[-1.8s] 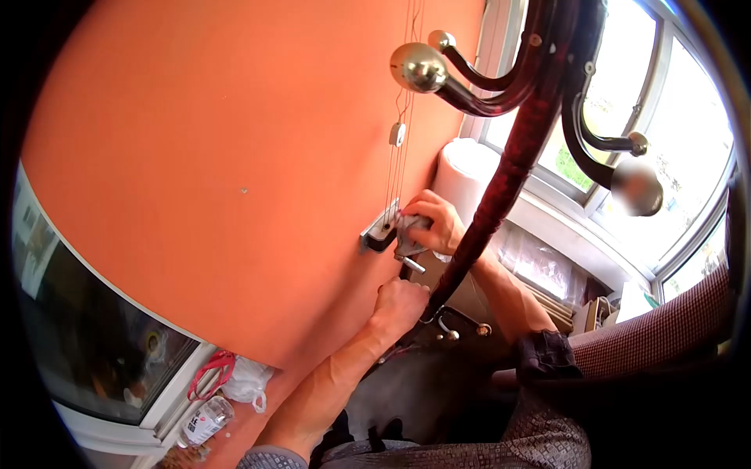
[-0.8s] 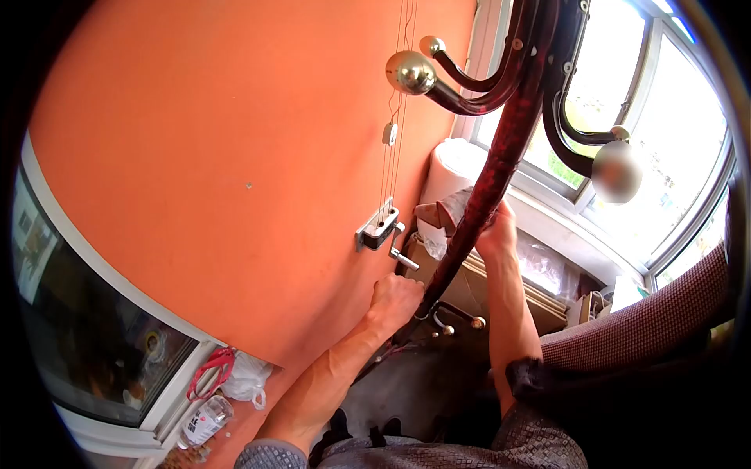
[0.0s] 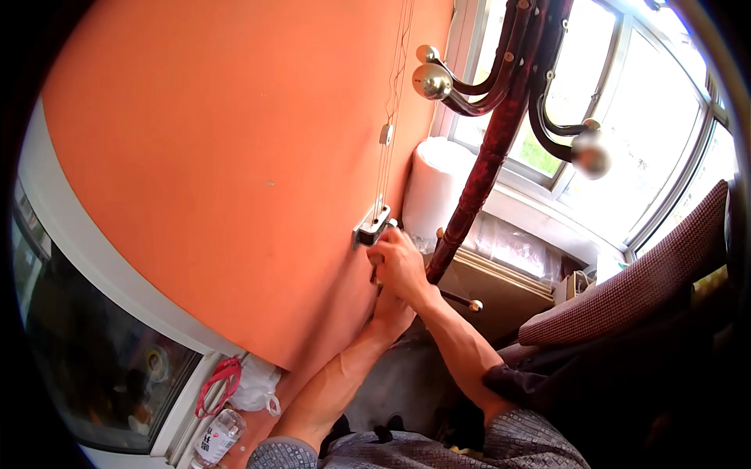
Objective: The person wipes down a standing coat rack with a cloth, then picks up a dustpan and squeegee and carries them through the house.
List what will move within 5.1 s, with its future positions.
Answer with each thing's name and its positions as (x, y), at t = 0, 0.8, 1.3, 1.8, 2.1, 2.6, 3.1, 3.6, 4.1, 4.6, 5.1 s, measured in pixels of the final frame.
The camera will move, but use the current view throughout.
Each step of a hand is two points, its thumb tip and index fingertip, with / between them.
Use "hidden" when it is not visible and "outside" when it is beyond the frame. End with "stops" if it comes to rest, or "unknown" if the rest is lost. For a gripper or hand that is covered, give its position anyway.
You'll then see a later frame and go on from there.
grey cloth with red trim: (378, 260) (364, 246) (381, 238) (404, 270) (457, 313) (481, 327) (413, 350) (415, 305) (403, 312) (439, 342) (431, 275)
left hand: (421, 288)/(427, 274) (422, 290)/(423, 279) (419, 294)/(414, 285) (395, 268)/(407, 252) (417, 296)/(420, 286) (405, 283)/(401, 277) stops
right hand: (383, 255)/(372, 243) (381, 221)/(389, 219) (387, 212)/(389, 215) (419, 260)/(427, 249) (487, 308)/(488, 297) (502, 325)/(503, 314) (425, 345)/(426, 335) (417, 317)/(420, 306) (405, 317)/(410, 304) (449, 341)/(446, 327) (430, 279)/(425, 273)

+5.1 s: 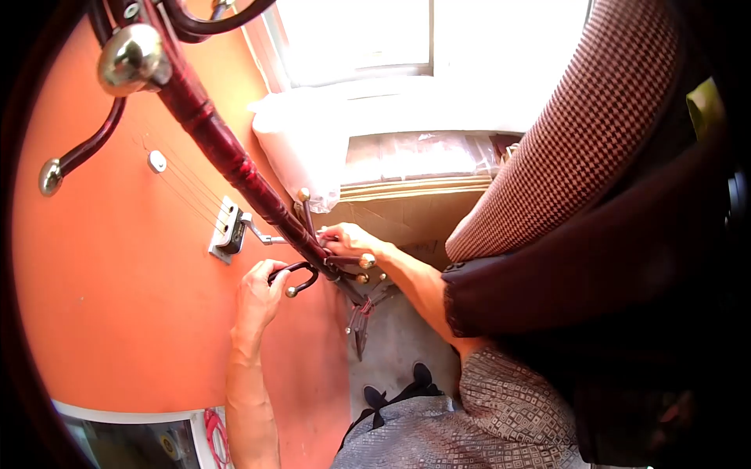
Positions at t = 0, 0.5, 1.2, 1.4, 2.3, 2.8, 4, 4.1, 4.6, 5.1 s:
grey cloth with red trim: (325, 240) (302, 203) (329, 216) (331, 216) (316, 166) (207, 11) (198, 32) outside (103, 177) (127, 104)
right hand: (325, 246)/(319, 242) (302, 219)/(301, 215) (300, 191)/(297, 204) (297, 195)/(301, 206) (324, 168)/(322, 131) (206, 13)/outside outside unknown

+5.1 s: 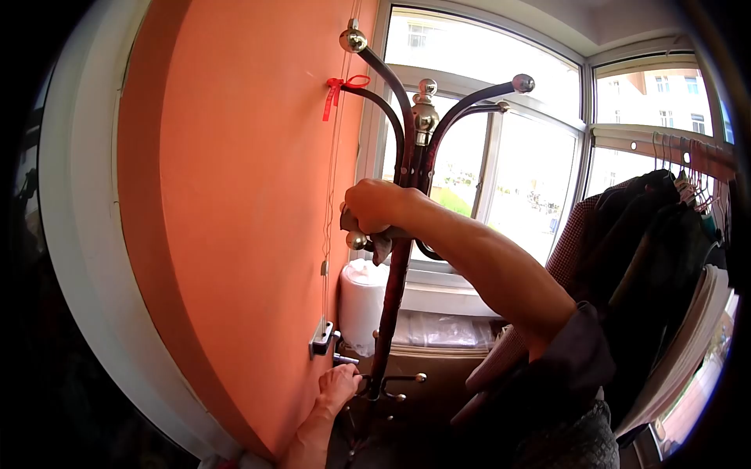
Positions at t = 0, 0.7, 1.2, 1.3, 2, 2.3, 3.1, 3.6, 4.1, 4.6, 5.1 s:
grey cloth with red trim: (367, 233) (397, 254) (407, 131) (408, 95) (384, 117) (401, 64) (408, 91) (427, 114) (456, 178) (446, 158) (438, 168)
right hand: (362, 223)/(363, 221) (402, 234)/(383, 226) (440, 114)/(437, 93) (439, 77)/(436, 56) (395, 102)/(398, 95) (418, 31)/(418, 26) (422, 108)/(424, 83) (420, 148)/(421, 136) (476, 173)/(477, 155) (456, 159)/(449, 145) (453, 158)/(456, 140)

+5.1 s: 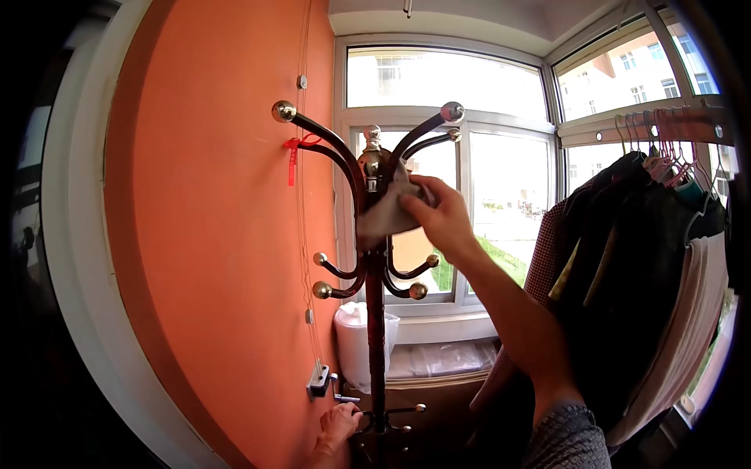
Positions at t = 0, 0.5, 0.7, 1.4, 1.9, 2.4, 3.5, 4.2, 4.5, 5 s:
grey cloth with red trim: (391, 211) (408, 174) (372, 210) (408, 176) (412, 189) (368, 142) (386, 246) (403, 256) (375, 250) (382, 252)
right hand: (402, 199)/(405, 180) (399, 142)/(405, 141) (380, 196)/(373, 187) (397, 152)/(387, 151) (435, 183)/(432, 173) (378, 138)/(372, 133) (382, 241)/(377, 247) (411, 258)/(407, 256) (381, 250)/(371, 242) (387, 254)/(384, 247)

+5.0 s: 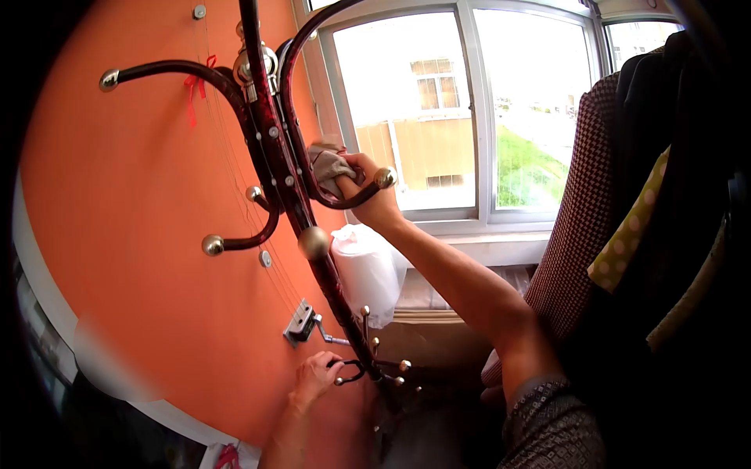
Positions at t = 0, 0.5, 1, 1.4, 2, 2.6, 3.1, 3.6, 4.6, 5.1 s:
grey cloth with red trim: (332, 170) (366, 302) (365, 367) (344, 386) (386, 370) (377, 342) (379, 309) (388, 381) (384, 399) (387, 390)
left hand: (343, 364)/(339, 361) (341, 363)/(337, 361) (339, 363)/(335, 360) (338, 362)/(337, 357) (337, 359)/(338, 357) (337, 360)/(337, 358) (337, 361)/(337, 359) (336, 358)/(335, 356) (333, 385)/(323, 377) (379, 437)/(370, 430)
right hand: (337, 172)/(336, 163) (367, 311)/(366, 308) (371, 388)/(363, 377) (352, 393)/(346, 381) (389, 375)/(387, 368) (378, 353)/(374, 345) (384, 322)/(378, 315) (394, 383)/(386, 373) (384, 401)/(385, 391) (378, 397)/(386, 391)

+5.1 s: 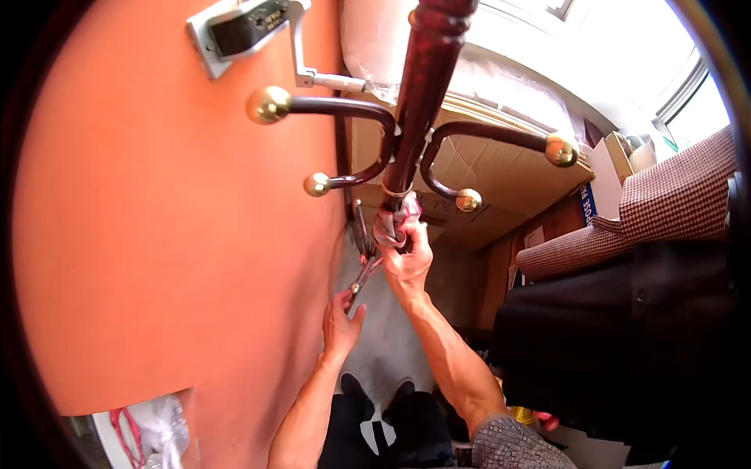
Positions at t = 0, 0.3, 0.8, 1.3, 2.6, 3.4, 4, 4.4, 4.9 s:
grey cloth with red trim: (397, 223) (383, 232) (381, 179) (397, 253) (364, 245) (374, 272) (368, 276) (364, 285) (357, 289)
left hand: (363, 308)/(347, 293) (368, 285)/(362, 273) (363, 286)/(363, 274) (364, 291)/(364, 281) (363, 289)/(365, 285) (364, 286)/(349, 271) (347, 271)/(344, 252) (350, 258)/(348, 243) (351, 252)/(347, 241)
right hand: (380, 235)/(395, 225) (380, 229)/(401, 204) (371, 189)/(405, 152) (384, 251)/(406, 233) (372, 249)/(372, 235) (372, 280)/(364, 271) (372, 282)/(366, 266) (371, 294)/(364, 276) (365, 277)/(355, 273)

